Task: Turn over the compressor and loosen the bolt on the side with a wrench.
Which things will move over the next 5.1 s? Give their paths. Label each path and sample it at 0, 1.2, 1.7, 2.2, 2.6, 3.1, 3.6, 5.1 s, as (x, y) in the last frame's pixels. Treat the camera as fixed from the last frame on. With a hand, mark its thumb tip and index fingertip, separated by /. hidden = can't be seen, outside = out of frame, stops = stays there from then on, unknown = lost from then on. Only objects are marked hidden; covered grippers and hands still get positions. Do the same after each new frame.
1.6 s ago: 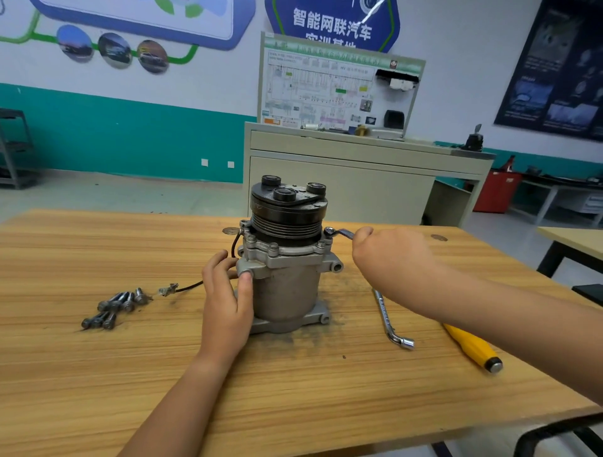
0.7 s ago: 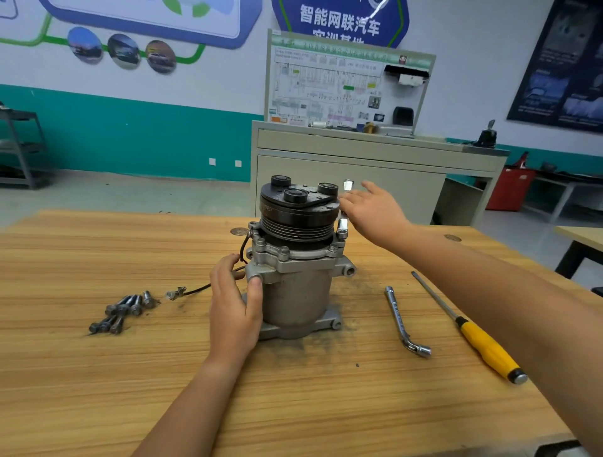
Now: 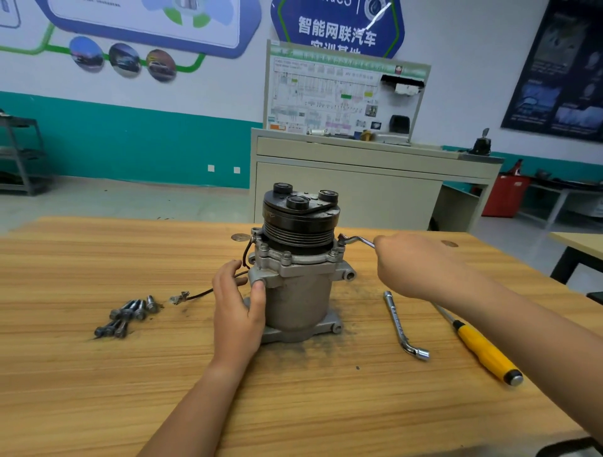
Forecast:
silver offset ring wrench: (386, 251) (389, 224) (390, 197) (391, 250) (398, 249) (393, 242) (353, 216) (377, 222)
right hand: (387, 252)/(375, 252) (382, 227)/(374, 226) (379, 195)/(377, 191) (381, 248)/(375, 251) (384, 250)/(377, 250) (387, 243)/(378, 237) (351, 218)/(349, 215) (380, 224)/(367, 220)

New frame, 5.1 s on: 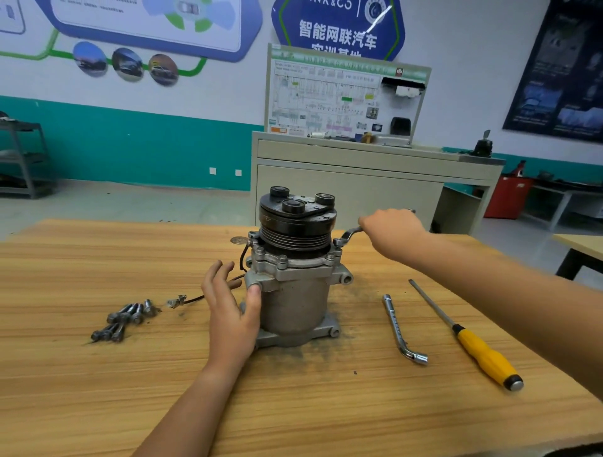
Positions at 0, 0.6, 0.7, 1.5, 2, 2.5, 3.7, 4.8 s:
silver offset ring wrench: (375, 225) (394, 227) (392, 249) (392, 239) (391, 239) (396, 240) (400, 243) (345, 219)
right hand: (378, 226)/(365, 222) (374, 225)/(382, 234) (366, 244)/(373, 249) (370, 241)/(369, 236) (378, 239)/(367, 231) (378, 236)/(367, 234) (368, 242)/(378, 245) (348, 220)/(333, 212)

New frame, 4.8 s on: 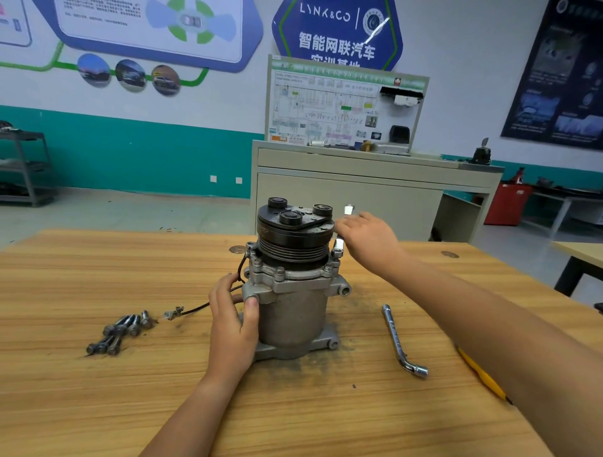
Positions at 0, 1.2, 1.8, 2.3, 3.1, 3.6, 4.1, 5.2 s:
silver offset ring wrench: (343, 229) (390, 254) (371, 239) (379, 225) (387, 259) (339, 234) (388, 258) (347, 227)
right hand: (346, 230)/(331, 223) (371, 256)/(365, 251) (371, 237)/(362, 237) (363, 212)/(359, 207) (370, 262)/(362, 254) (340, 233)/(327, 226) (371, 256)/(361, 252) (346, 228)/(337, 218)

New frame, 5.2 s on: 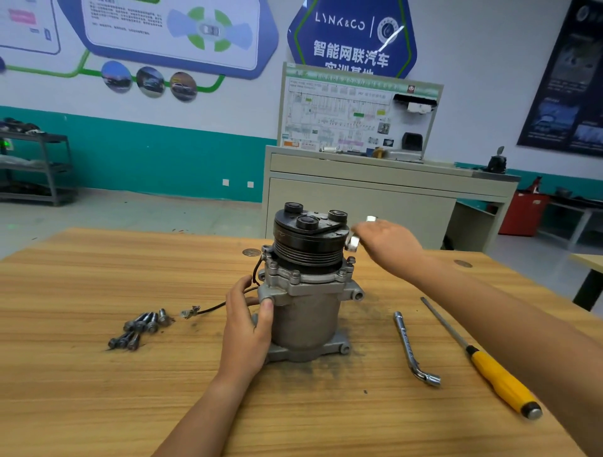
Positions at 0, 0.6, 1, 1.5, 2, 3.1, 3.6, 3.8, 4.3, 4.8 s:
silver offset ring wrench: (361, 233) (399, 267) (411, 268) (360, 235) (400, 267) (411, 270) (415, 253) (415, 258) (415, 260) (403, 256)
right hand: (360, 234)/(351, 224) (388, 263)/(380, 263) (378, 266)/(384, 263) (366, 234)/(352, 227) (391, 267)/(375, 261) (393, 262)/(380, 262) (380, 250)/(381, 249) (358, 251)/(379, 259) (362, 252)/(383, 261) (378, 256)/(382, 254)

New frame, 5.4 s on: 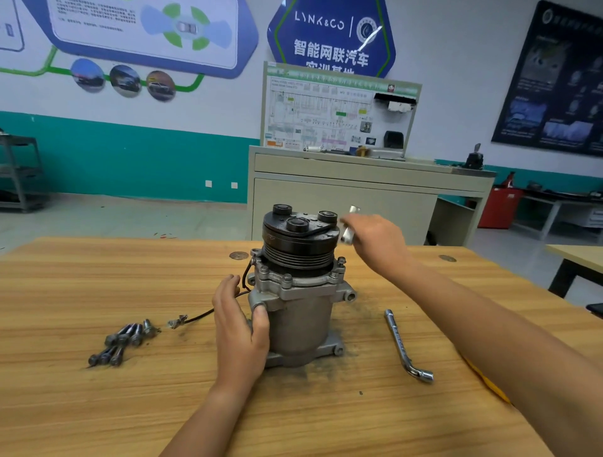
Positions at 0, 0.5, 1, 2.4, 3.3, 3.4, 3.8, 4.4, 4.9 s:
silver offset ring wrench: (351, 226) (391, 274) (394, 259) (402, 265) (392, 226) (398, 254) (398, 269) (353, 230) (397, 253)
right hand: (354, 236)/(345, 225) (377, 266)/(369, 263) (378, 261)/(367, 257) (375, 261)/(367, 264) (383, 228)/(383, 225) (395, 257)/(386, 252) (370, 263)/(363, 271) (357, 236)/(340, 221) (385, 251)/(380, 254)

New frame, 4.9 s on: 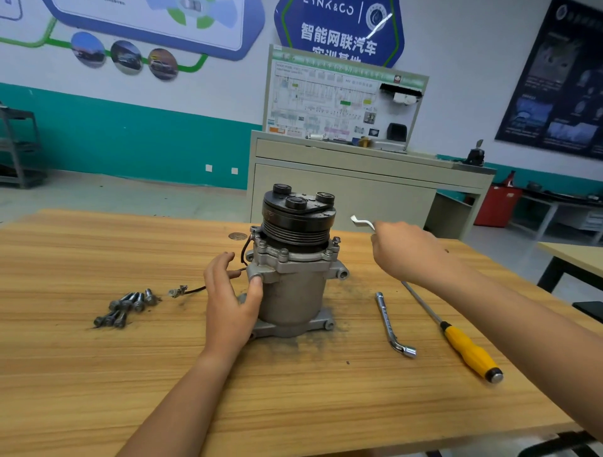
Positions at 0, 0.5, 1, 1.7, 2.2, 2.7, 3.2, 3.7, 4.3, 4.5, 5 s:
silver offset ring wrench: (390, 236) (384, 240) (379, 233) (382, 234) (347, 220) (384, 249) (383, 238) (392, 239) (377, 230) (347, 221) (384, 304)
left hand: (256, 278)/(237, 248) (256, 277)/(236, 248) (257, 277)/(237, 248) (255, 277)/(236, 250) (256, 278)/(237, 247) (254, 277)/(236, 250) (256, 276)/(239, 251) (255, 276)/(241, 251) (255, 276)/(241, 250) (257, 276)/(240, 250) (228, 270)/(209, 248)
right hand: (378, 233)/(374, 236) (371, 238)/(363, 242) (359, 237)/(365, 240) (359, 237)/(368, 238) (352, 219)/(339, 212) (370, 246)/(363, 245) (365, 231)/(365, 240) (367, 235)/(366, 240) (371, 231)/(357, 226) (351, 219)/(336, 215) (387, 266)/(379, 280)

